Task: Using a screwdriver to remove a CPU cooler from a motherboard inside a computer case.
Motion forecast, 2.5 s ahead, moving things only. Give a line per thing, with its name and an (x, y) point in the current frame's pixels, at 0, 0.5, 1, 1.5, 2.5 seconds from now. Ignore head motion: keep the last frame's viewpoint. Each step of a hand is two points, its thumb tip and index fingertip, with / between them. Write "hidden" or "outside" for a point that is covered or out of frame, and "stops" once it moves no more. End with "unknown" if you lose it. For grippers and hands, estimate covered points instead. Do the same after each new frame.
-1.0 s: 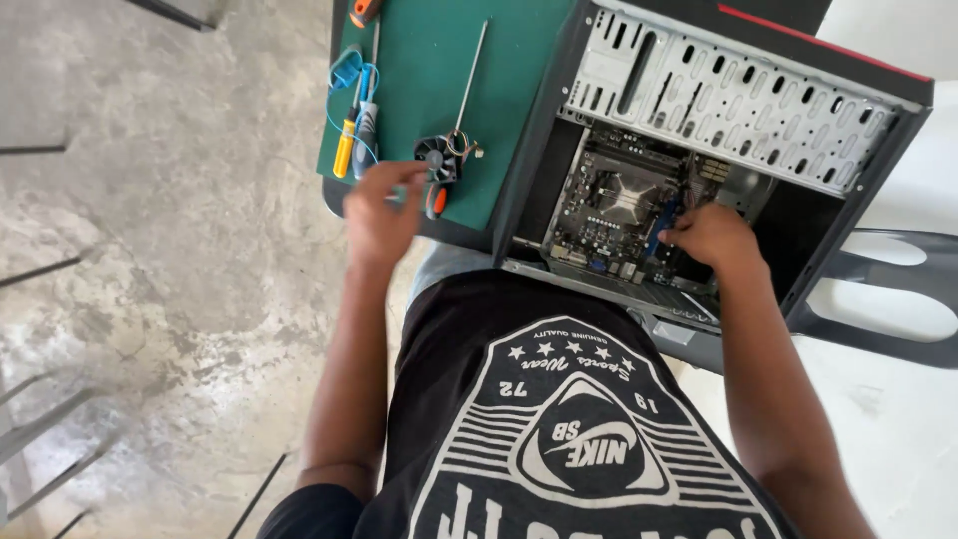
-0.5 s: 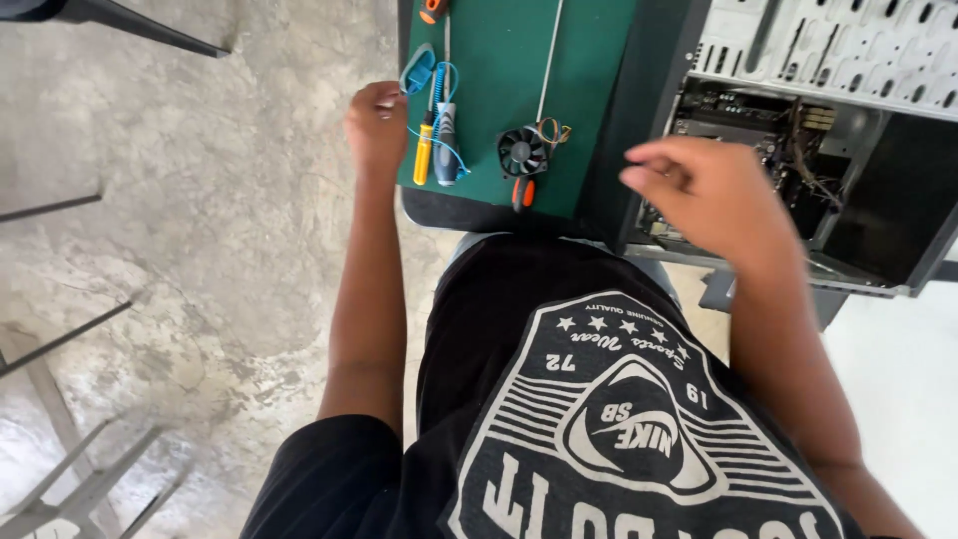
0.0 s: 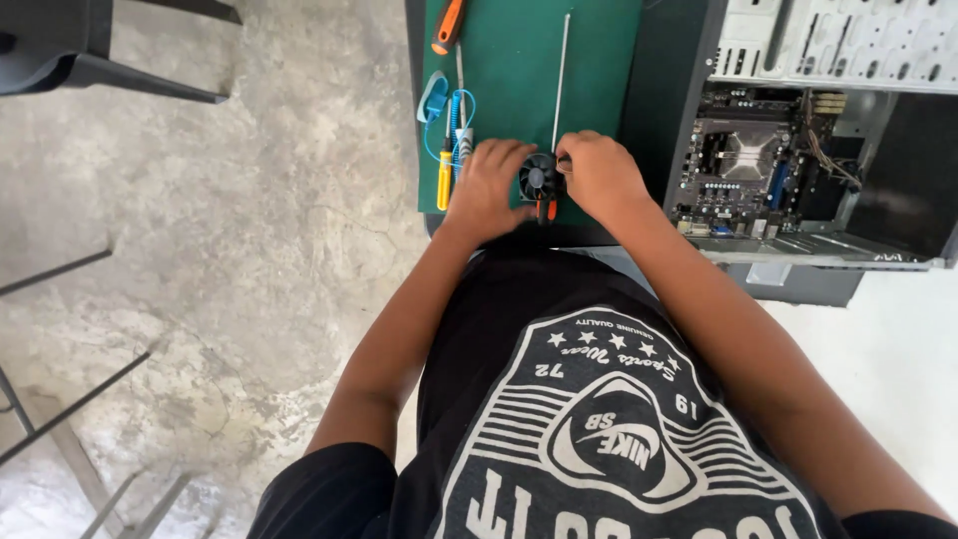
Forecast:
small black CPU cooling fan with wires: (539, 175) (593, 206) (721, 276) (790, 173) (805, 154)
left hand: (533, 215)/(535, 147) (579, 209)/(616, 174) (729, 322)/(747, 254) (755, 208)/(772, 140) (804, 175)/(791, 115)
right hand: (565, 169)/(564, 156) (612, 239)/(599, 232) (811, 302)/(782, 274) (860, 158)/(836, 151) (836, 209)/(835, 147)

